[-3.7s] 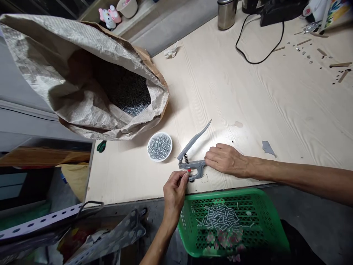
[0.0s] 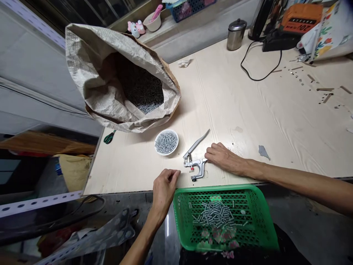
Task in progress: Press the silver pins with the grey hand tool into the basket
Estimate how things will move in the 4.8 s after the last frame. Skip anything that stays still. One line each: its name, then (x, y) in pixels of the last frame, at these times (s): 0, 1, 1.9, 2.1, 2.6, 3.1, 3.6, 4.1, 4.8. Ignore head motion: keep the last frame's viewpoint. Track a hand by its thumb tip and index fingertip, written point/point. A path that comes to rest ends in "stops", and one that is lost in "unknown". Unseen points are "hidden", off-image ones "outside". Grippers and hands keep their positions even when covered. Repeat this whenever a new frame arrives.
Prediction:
grey hand press pliers: (197, 158) (199, 148) (200, 144) (200, 144) (198, 150) (198, 151) (197, 153) stops
silver pin: hidden hidden hidden hidden (187, 161) (190, 162) (192, 164) stops
left hand: (179, 172)/(181, 176) (165, 146)/(167, 145) (212, 158)/(215, 158) (199, 155)/(202, 155) (187, 159)/(186, 163) (190, 160)/(188, 161) (194, 162)/(191, 165) (194, 164)/(191, 167) (193, 163)/(190, 168)
right hand: (206, 159)/(209, 162) (209, 150)/(210, 153) (209, 127)/(207, 133) (206, 135)/(207, 137) (209, 150)/(211, 156) (212, 152)/(210, 159) (211, 151)/(211, 158) (207, 162)/(198, 137) (206, 157)/(199, 142)

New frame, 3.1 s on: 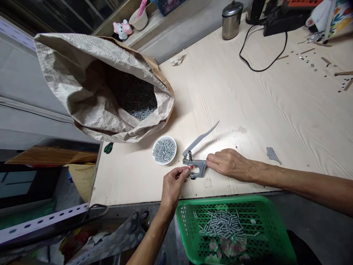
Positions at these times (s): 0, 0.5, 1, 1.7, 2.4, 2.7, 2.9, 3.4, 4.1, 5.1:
grey hand press pliers: (198, 158) (198, 159) (200, 160) (200, 162) (206, 161) (203, 162) (202, 163) (197, 167) (198, 154) (198, 150)
silver pin: (190, 171) (193, 172) (194, 173) (194, 174) hidden hidden hidden (193, 186) (193, 186) hidden
left hand: (190, 169)/(189, 169) (196, 170)/(192, 173) (195, 172)/(192, 175) (194, 171)/(192, 176) (210, 169)/(210, 147) (214, 162)/(212, 162) (215, 162)/(212, 162) (182, 181)/(184, 186) (186, 174)/(188, 174) (162, 147)/(163, 153)
right hand: (213, 159)/(212, 166) (213, 157)/(213, 164) (210, 168)/(197, 142) (208, 164)/(199, 147) (221, 167)/(212, 153) (217, 156)/(221, 159) (216, 157)/(221, 159) (208, 167)/(212, 168) (211, 156)/(212, 157) (210, 153)/(212, 155)

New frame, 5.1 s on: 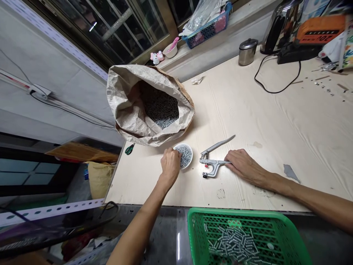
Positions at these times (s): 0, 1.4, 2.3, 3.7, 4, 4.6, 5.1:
grey hand press pliers: (214, 159) (214, 159) (213, 164) (220, 165) (217, 167) (212, 174) (214, 164)
silver pin: hidden (199, 169) (207, 177) hidden hidden hidden hidden
left hand: (180, 152)/(181, 158) (198, 168)/(199, 169) (209, 175)/(206, 181) (222, 170)/(221, 152) (226, 167)/(224, 166) (207, 186)/(202, 194) (201, 189)/(199, 193)
right hand: (226, 163)/(227, 165) (223, 164)/(225, 164) (224, 163)/(223, 167) (232, 172)/(227, 157) (229, 162)/(230, 164) (222, 176)/(220, 171) (224, 165)/(224, 166)

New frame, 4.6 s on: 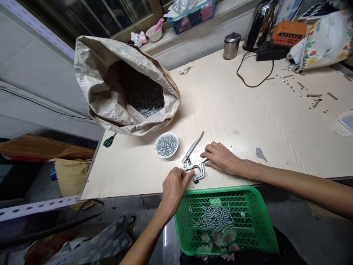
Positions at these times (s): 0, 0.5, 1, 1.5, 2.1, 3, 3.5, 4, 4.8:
grey hand press pliers: (195, 160) (197, 151) (199, 145) (199, 145) (199, 145) (200, 141) (200, 141) (200, 141) (200, 146)
left hand: (190, 172)/(186, 180) (185, 175)/(184, 179) (167, 154)/(168, 155) (168, 142)/(169, 142) (169, 142)/(171, 142) (191, 156)/(189, 156) (196, 162)/(194, 161) (189, 161)/(186, 159) (193, 154)/(192, 158)
right hand: (205, 162)/(203, 158) (206, 152)/(206, 153) (208, 146)/(208, 149) (208, 147)/(208, 149) (208, 147)/(208, 149) (188, 158)/(182, 156) (193, 157)/(191, 160) (177, 143)/(174, 143) (213, 147)/(214, 152)

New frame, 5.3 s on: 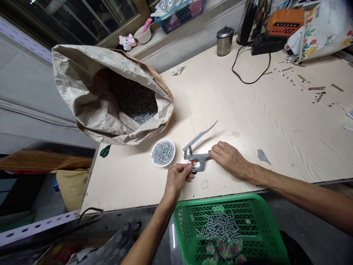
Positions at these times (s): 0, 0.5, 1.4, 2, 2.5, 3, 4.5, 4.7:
grey hand press pliers: (199, 152) (199, 151) (198, 156) (199, 158) (205, 154) (201, 157) (197, 153) (197, 155)
left hand: (195, 164)/(193, 167) (196, 162)/(193, 165) (198, 169)/(195, 172) (200, 169)/(195, 172) (209, 161)/(208, 144) (212, 157)/(210, 158) (185, 171)/(187, 169) (187, 173)/(190, 172)
right hand: (214, 152)/(215, 158) (214, 152)/(214, 158) (210, 160)/(210, 156) (211, 160)/(205, 145) (214, 162)/(207, 146) (213, 153)/(216, 157) (210, 156)/(210, 157) (209, 156)/(210, 157)

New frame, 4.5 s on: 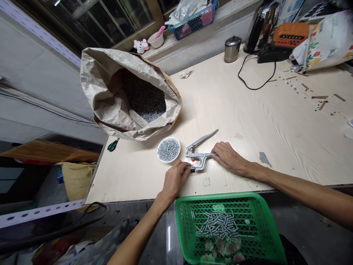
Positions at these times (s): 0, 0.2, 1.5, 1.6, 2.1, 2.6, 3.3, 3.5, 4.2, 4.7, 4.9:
silver pin: hidden hidden hidden hidden (189, 161) (195, 167) (196, 169) (196, 170) (196, 169) hidden hidden
left hand: (188, 168)/(191, 166) (190, 170)/(193, 169) (168, 147)/(171, 148) (166, 146)/(169, 150) (189, 160)/(187, 162) (197, 164)/(194, 168) (200, 168)/(195, 171) (199, 169)/(195, 172) (200, 169)/(195, 173) (207, 164)/(203, 148) (211, 162)/(211, 144)
right hand: (213, 155)/(213, 157) (213, 155)/(213, 157) (210, 137)/(206, 142) (210, 138)/(207, 142) (206, 160)/(207, 159) (210, 158)/(211, 163) (208, 162)/(207, 156) (212, 164)/(204, 141) (212, 162)/(208, 145) (213, 160)/(210, 150) (217, 162)/(211, 149)

